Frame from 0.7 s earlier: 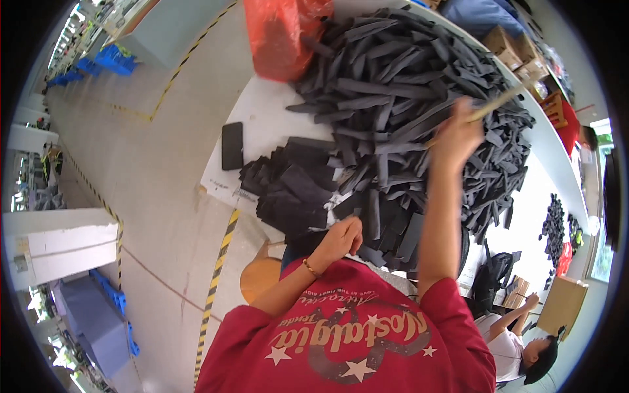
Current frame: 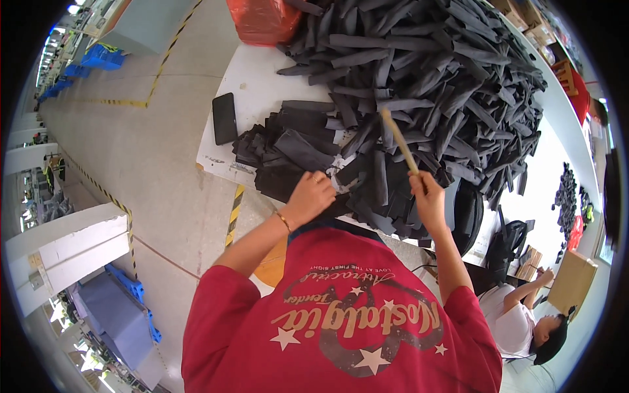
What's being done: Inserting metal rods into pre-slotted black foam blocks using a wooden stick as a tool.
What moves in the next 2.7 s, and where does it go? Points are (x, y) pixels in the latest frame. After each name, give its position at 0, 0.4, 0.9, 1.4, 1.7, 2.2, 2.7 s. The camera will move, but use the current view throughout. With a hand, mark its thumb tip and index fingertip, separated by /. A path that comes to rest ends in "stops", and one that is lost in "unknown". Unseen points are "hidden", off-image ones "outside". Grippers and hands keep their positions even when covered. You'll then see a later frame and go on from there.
wooden stick: (401, 143) (375, 182) (383, 192) (384, 190) (381, 191) (373, 196) (380, 193)
left hand: (331, 199)/(329, 195) (337, 195)/(334, 192) (336, 187)/(338, 180) (335, 183)/(338, 176) (336, 186)/(337, 179) (333, 186)/(334, 180) (334, 188)/(340, 174)
right hand: (413, 177)/(412, 174) (402, 203)/(402, 197) (414, 203)/(413, 198) stops

